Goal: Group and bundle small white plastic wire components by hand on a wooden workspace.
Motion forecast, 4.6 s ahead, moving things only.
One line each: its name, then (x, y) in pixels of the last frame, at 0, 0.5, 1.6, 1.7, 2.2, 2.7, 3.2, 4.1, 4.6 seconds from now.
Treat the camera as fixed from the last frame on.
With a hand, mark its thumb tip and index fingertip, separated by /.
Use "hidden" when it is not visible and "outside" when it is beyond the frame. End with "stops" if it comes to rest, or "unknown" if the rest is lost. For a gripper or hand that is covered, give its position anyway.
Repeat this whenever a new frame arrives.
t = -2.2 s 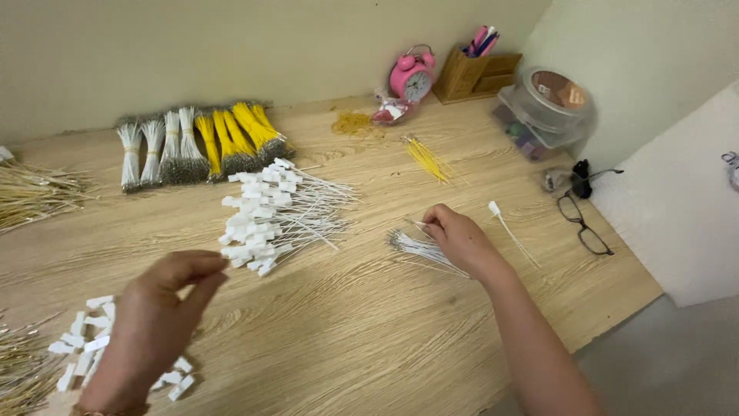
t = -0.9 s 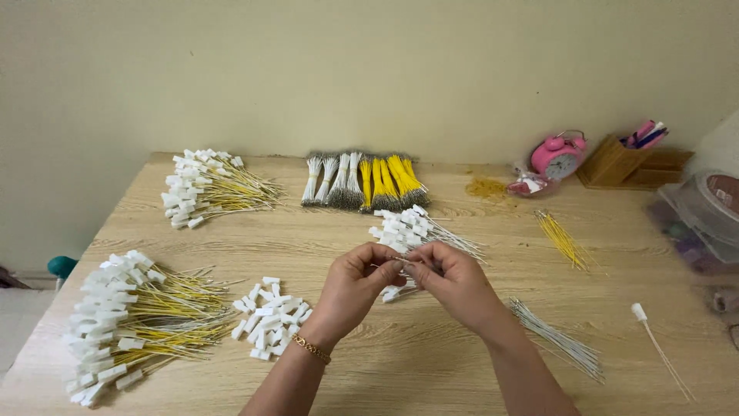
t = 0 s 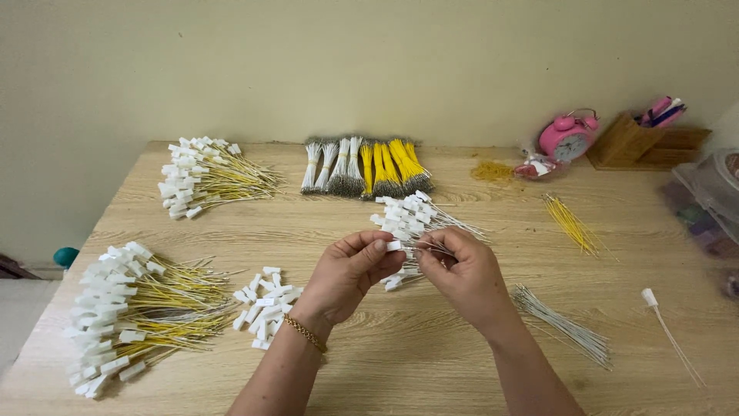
small bunch of white wires: (434, 248) (428, 248) (413, 246) (421, 238) (433, 245) (433, 256) (430, 256) (420, 260) (412, 245)
left hand: (380, 243)/(386, 238) (379, 241)/(385, 240) (263, 273)/(281, 265) (262, 272)/(276, 268) (364, 256)/(371, 245) (394, 251)/(398, 243) (379, 244)/(389, 242) (386, 256)/(392, 250) (276, 278)/(288, 273)
right hand: (418, 259)/(418, 250) (418, 255)/(412, 249) (415, 249)/(406, 246) (418, 243)/(410, 235) (418, 257)/(417, 247) (416, 261)/(412, 252) (417, 264)/(412, 259) (410, 268)/(406, 265) (413, 249)/(404, 242)

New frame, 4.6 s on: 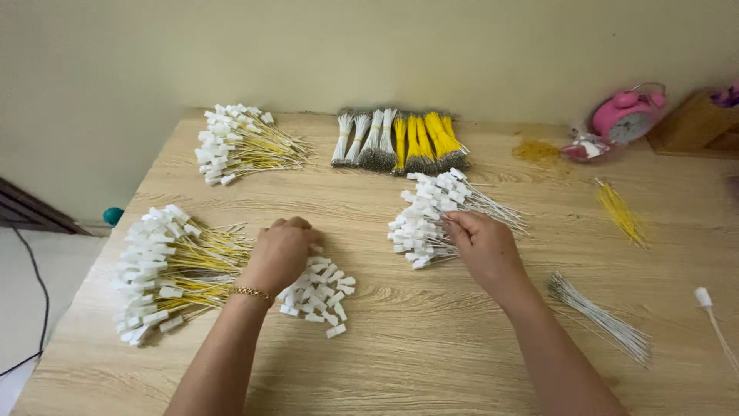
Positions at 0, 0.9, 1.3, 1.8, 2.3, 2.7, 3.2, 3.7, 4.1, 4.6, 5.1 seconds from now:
small bunch of white wires: (450, 223) (468, 240) (466, 242) (460, 241) (450, 249) (446, 236) (460, 239) (453, 246) (451, 248) (446, 247) (442, 249)
white plastic connector: hidden (420, 227) (425, 235) (422, 235) (429, 243) hidden hidden hidden hidden hidden hidden
left hand: (312, 248)/(324, 244) (413, 233)/(415, 219) (417, 239)/(420, 227) (414, 236)/(417, 226) (421, 243)/(420, 232) (335, 243)/(329, 224) (323, 249)/(326, 249) (378, 228)/(389, 215) (409, 229)/(418, 226) (404, 225)/(415, 232) (410, 228)/(419, 237)
right hand: (451, 228)/(442, 220) (452, 244)/(447, 239) (453, 246)/(446, 242) (455, 245)/(448, 240) (439, 253)/(438, 256) (451, 244)/(439, 238) (453, 244)/(448, 242) (446, 250)/(439, 245) (447, 248)/(445, 250) stops

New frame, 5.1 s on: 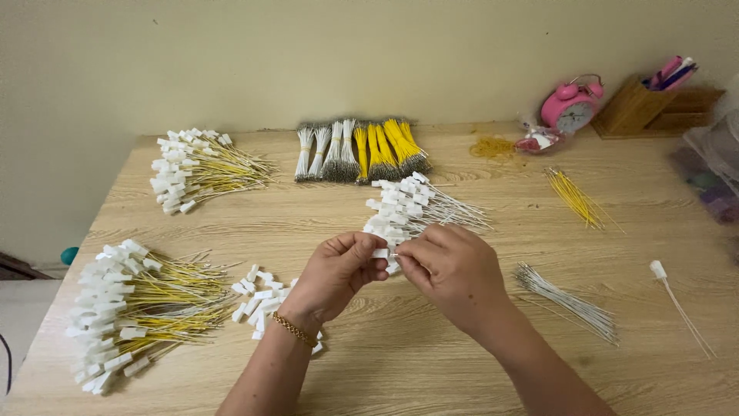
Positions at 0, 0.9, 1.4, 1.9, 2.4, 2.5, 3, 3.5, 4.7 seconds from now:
second small bunch of white wires: hidden hidden hidden (564, 263) (587, 235) (577, 231) (416, 257) (404, 249) (413, 253)
white plastic connector: (380, 253) (394, 258) hidden hidden hidden hidden hidden hidden hidden
left hand: (369, 238)/(379, 245) (381, 245)/(392, 247) (403, 228)/(401, 227) (408, 267)/(411, 251) (295, 281)/(296, 263) (293, 281)/(294, 269) (331, 298)/(324, 293) (349, 266)/(352, 259) (359, 241)/(369, 229)
right hand: (404, 253)/(402, 254) (415, 261)/(419, 260) (518, 274)/(523, 265) (565, 263)/(569, 277) (579, 243)/(582, 239) (573, 240)/(571, 234) (408, 264)/(400, 267) (400, 254)/(394, 256) (404, 260)/(399, 262)

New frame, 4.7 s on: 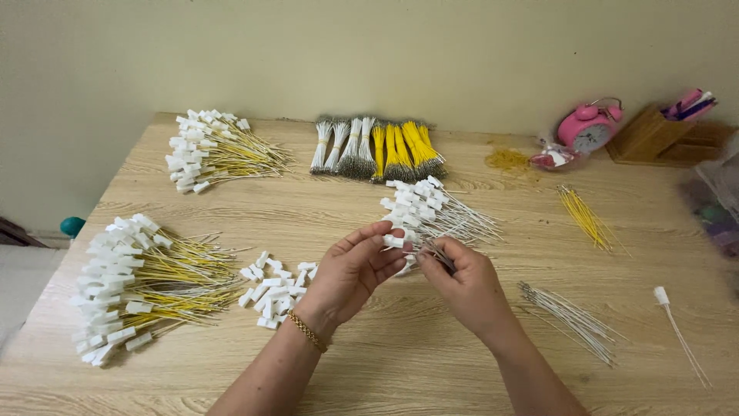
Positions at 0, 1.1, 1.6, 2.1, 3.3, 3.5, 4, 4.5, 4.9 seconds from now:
second small bunch of white wires: (432, 253) (426, 253) (445, 225) (437, 256) (431, 255) (434, 254) (425, 258) (418, 264) (422, 260)
white plastic connector: (353, 299) (353, 299) (353, 299) hidden hidden (391, 254) (388, 250) (391, 255) (392, 255)
left hand: (377, 236)/(388, 225) (383, 249)/(389, 230) (390, 228)/(398, 214) (363, 296)/(354, 281) (397, 257)/(403, 254) (380, 243)/(391, 237) (371, 235)/(381, 247) (372, 236)/(378, 252) (377, 239)/(375, 258)
right hand: (422, 260)/(416, 261) (421, 264)/(418, 257) (443, 232)/(435, 235) (425, 257)/(421, 256) (418, 264)/(417, 257) (421, 262)/(419, 256) (414, 268)/(413, 260) (406, 272)/(406, 266) (413, 269)/(414, 266)

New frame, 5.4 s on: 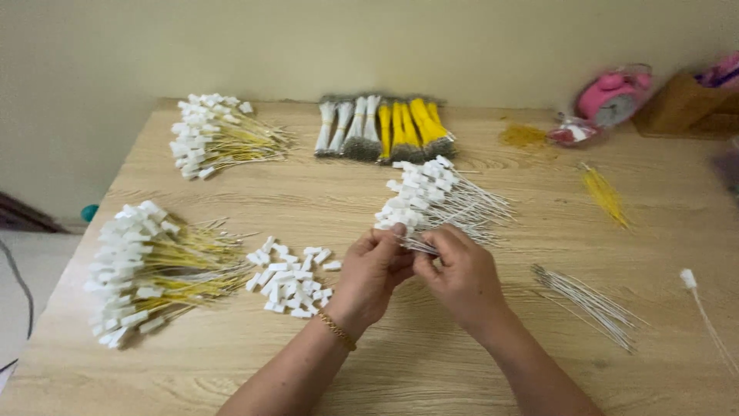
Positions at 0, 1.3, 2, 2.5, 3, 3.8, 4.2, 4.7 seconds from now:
second small bunch of white wires: (420, 245) (461, 223) (450, 228) (448, 230) (446, 228) (438, 227) (442, 225) (451, 223)
left hand: (397, 226)/(394, 241) (407, 213)/(413, 198) (405, 215)/(409, 202) (400, 210)/(406, 202) (406, 216)/(411, 208) (412, 221)/(415, 216) (362, 234)/(358, 205) (375, 237)/(373, 222)
right hand: (420, 254)/(421, 250) (446, 227)/(443, 219) (439, 232)/(433, 237) (441, 233)/(439, 232) (440, 232)/(438, 234) (437, 236)/(436, 235) (444, 232)/(433, 228) (445, 228)/(443, 226)

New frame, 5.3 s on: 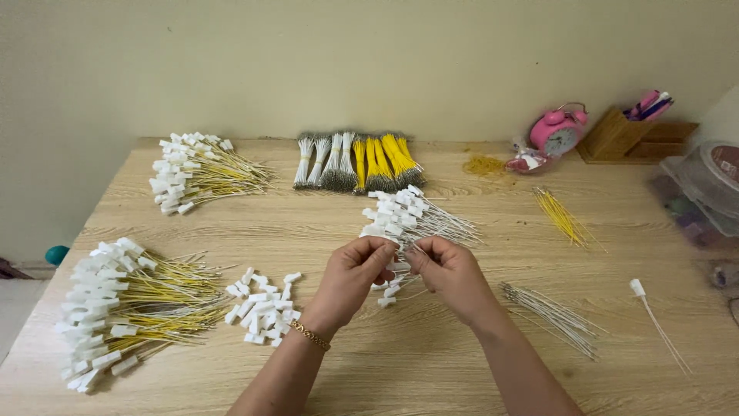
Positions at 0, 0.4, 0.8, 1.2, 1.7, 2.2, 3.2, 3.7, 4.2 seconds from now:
left hand: (390, 248)/(395, 250) (372, 239)/(381, 235) (367, 235)/(377, 234) (375, 241)/(380, 240) (380, 247)/(383, 249) (299, 273)/(287, 268) (390, 256)/(393, 251) (389, 256)/(391, 251) (384, 257)/(383, 243)

